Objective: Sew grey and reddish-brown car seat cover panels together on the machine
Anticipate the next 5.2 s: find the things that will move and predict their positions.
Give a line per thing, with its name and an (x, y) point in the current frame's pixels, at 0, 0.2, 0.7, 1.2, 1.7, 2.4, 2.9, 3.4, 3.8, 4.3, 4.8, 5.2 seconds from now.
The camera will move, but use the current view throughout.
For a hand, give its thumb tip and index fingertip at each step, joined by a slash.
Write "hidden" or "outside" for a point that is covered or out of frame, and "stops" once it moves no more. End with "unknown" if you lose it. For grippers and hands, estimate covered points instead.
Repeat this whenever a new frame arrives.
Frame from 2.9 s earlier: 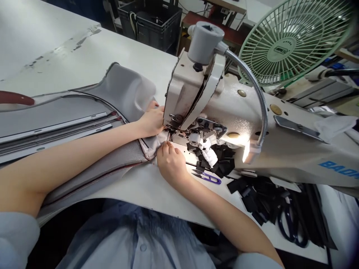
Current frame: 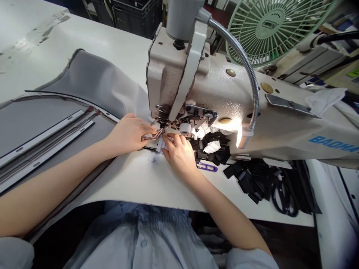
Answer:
grey car seat cover: (59, 142) (59, 141) (56, 141) (59, 143) (57, 144) (57, 144) (59, 144) (65, 135) (63, 135) (62, 135) (55, 131) (56, 180)
left hand: (147, 137)/(155, 135) (147, 137)/(155, 135) (150, 137)/(156, 136) (150, 144)/(156, 143) (150, 143)/(158, 140) (149, 143)/(153, 145) (149, 143)/(154, 141) (151, 136)/(153, 137) (151, 135)/(153, 137) (153, 136)/(151, 140) (149, 114)/(141, 116) (145, 134)/(135, 126)
right hand: (164, 148)/(163, 135) (163, 148)/(163, 137) (162, 145)/(160, 137) (160, 147)/(163, 141) (167, 146)/(165, 144) (167, 143)/(160, 140) (164, 145)/(159, 139) (168, 140)/(160, 131) (168, 140)/(161, 132) (168, 141)/(161, 133) (148, 145)/(151, 137) (153, 152)/(153, 147)

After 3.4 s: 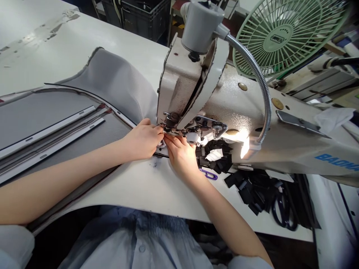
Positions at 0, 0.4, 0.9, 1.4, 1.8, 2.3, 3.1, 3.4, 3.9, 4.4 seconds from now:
grey car seat cover: (66, 136) (64, 136) (63, 136) (58, 132) (54, 182) (54, 206) (56, 204) (59, 202) stops
left hand: (153, 141)/(155, 142) (154, 139)/(155, 142) (155, 141)/(153, 144) (153, 119)/(144, 120) (147, 138)/(137, 129) (151, 136)/(151, 128) (152, 154)/(155, 150) (152, 154)/(158, 147) (154, 155)/(163, 151) (153, 154)/(159, 151)
right hand: (170, 145)/(162, 136) (170, 145)/(163, 137) (170, 146)/(163, 138) (150, 150)/(154, 141) (155, 157)/(154, 152) (151, 165)/(149, 159) (166, 155)/(163, 144) (167, 155)/(162, 149) (174, 153)/(164, 151) (168, 147)/(164, 146)

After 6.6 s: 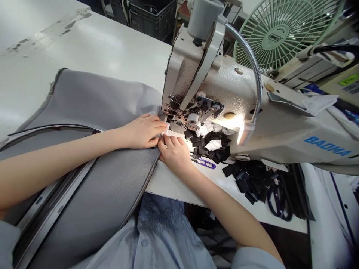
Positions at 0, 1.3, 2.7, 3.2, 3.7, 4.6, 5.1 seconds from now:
grey car seat cover: (70, 176) (86, 165) (115, 192) (100, 217) (93, 226) (94, 183) (84, 231)
left hand: (159, 137)/(165, 132) (162, 131)/(169, 127) (150, 172)/(164, 164) (139, 190)/(160, 192) (140, 199)/(162, 198) (148, 203)/(170, 207) unknown
right hand: (161, 149)/(160, 143) (166, 138)/(164, 135) outside unknown

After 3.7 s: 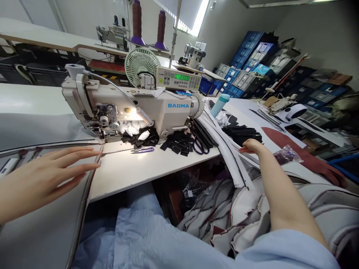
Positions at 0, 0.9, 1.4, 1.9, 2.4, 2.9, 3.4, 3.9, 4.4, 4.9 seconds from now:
grey car seat cover: (36, 217) (24, 173) (23, 176) (23, 176) (34, 170) (45, 157) (46, 159) (46, 159) (41, 163) (32, 169)
long white plastic strip with black edge: (269, 163) (255, 137) (6, 227) (88, 212) (97, 197) (92, 186) (91, 186) (90, 187) (92, 190) (97, 195)
left hand: (79, 174)/(100, 167) (87, 172)/(108, 169) unknown
right hand: (235, 142)/(237, 143) (246, 111)/(240, 113) (82, 186)/(65, 194) (84, 185)/(95, 181) (108, 168)/(101, 161) (100, 159)/(94, 152) (99, 162)/(94, 154) (98, 161)/(95, 155) (99, 161)/(97, 157) (102, 157)/(100, 154)

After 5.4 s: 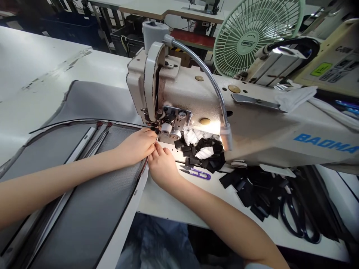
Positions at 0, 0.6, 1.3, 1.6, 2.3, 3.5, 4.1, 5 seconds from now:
grey car seat cover: (70, 191) (36, 236) (7, 243) (32, 222) (63, 196) (84, 164) (82, 170) (94, 158)
long white plastic strip with black edge: (127, 220) (113, 253) outside outside (126, 240) (131, 226) (116, 244) (122, 241)
left hand: (154, 143)/(153, 147) (133, 176)/(124, 181) (137, 173)/(128, 181) (138, 176)/(133, 181) (144, 165)/(140, 170) (146, 157)/(142, 158) (117, 206)/(113, 216) (138, 182)/(140, 187)
right hand: (149, 161)/(149, 154) (137, 175)/(145, 169) (81, 215)/(70, 214) (114, 245)/(114, 242) (140, 198)/(141, 194) (148, 172)/(149, 168) (132, 222)/(133, 212) (135, 216)/(136, 213)

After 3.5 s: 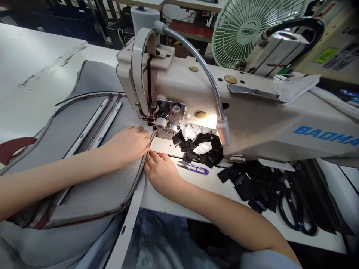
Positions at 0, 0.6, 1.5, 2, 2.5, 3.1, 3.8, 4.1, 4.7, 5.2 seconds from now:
grey car seat cover: (79, 161) (78, 166) (89, 155) (95, 149) (100, 140) (101, 134) (89, 110) (92, 105) (96, 106) (74, 133)
long white plastic strip with black edge: (130, 220) (115, 237) (120, 234) (122, 223) (127, 214) (129, 198) (122, 205) (121, 205) (124, 211) (122, 218)
left hand: (144, 153)/(140, 155) (115, 201)/(112, 211) (136, 178)/(138, 183) (143, 165)/(143, 170) (145, 151)/(147, 155) (149, 132)/(148, 139) (144, 136)/(142, 135) (139, 134)/(141, 139) (142, 138)/(146, 140) (146, 141)/(147, 144)
right hand: (147, 169)/(147, 164) (131, 217)/(132, 207) (133, 211)/(134, 208) (137, 192)/(138, 193) (141, 190)/(141, 191) (147, 163)/(146, 163) (98, 161)/(103, 149) unknown

